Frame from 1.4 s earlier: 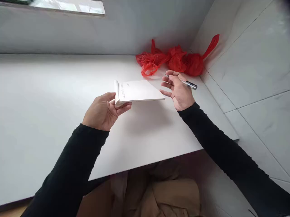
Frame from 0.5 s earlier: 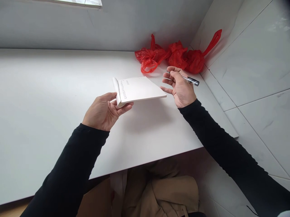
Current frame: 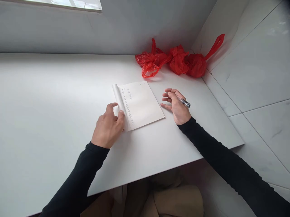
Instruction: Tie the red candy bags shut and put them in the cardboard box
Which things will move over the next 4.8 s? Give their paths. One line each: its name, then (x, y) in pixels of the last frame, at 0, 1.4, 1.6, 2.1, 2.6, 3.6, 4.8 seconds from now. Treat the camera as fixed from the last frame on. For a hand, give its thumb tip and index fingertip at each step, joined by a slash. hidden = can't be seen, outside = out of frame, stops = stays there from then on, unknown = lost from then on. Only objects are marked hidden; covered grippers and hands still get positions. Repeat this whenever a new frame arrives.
white notepad: (139, 105) (139, 116) stops
black and clear pen: (180, 100) (166, 109) (166, 110) (167, 110) (168, 108) (168, 107) (174, 95)
left hand: (124, 114)/(118, 105) (111, 95)/(112, 96) (111, 95)/(112, 96) (111, 95)/(113, 96) (110, 95)/(112, 96) (111, 95)/(112, 96) (108, 105)/(104, 101)
right hand: (170, 90)/(166, 91) (139, 111)/(135, 109) (139, 111)/(135, 109) (140, 111)/(137, 110) (141, 111)/(138, 109) (141, 111)/(138, 109) (173, 93)/(180, 104)

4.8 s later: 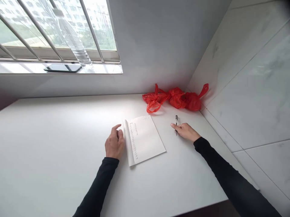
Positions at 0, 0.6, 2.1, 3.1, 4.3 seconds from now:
red plastic candy bag: (155, 99) (155, 99) (155, 99) (153, 101) (153, 173)
left hand: (122, 129)/(121, 126) (140, 163)/(125, 147) (138, 142)/(126, 132) (135, 144)/(126, 134) (147, 176)/(150, 180)
right hand: (171, 124)/(178, 134) (183, 145)/(182, 148) (177, 135)/(172, 130) (159, 100)/(156, 96) (165, 172)/(165, 175)

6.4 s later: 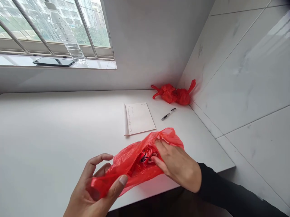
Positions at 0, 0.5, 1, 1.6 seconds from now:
red plastic candy bag: (140, 160) (134, 168) stops
right hand: (156, 157)/(153, 146) (158, 172)/(146, 171) (149, 178)/(133, 172) (147, 170)/(135, 162)

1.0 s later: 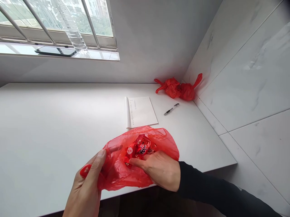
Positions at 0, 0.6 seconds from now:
right hand: (149, 168)/(134, 163) (147, 161)/(136, 153)

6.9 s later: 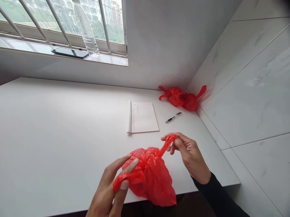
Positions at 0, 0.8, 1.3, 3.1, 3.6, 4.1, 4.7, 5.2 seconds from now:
red plastic candy bag: (150, 175) (155, 169) (157, 164) outside hidden hidden hidden hidden
red plastic candy bag: (175, 96) (175, 96) (175, 96) (175, 96) (175, 96) (175, 96) (169, 92) (142, 141)
left hand: (123, 176)/(132, 162) (147, 162)/(152, 147) (140, 148)/(132, 138) outside unknown
right hand: (175, 136)/(168, 139) (164, 149)/(155, 151) (182, 141)/(180, 148) unknown

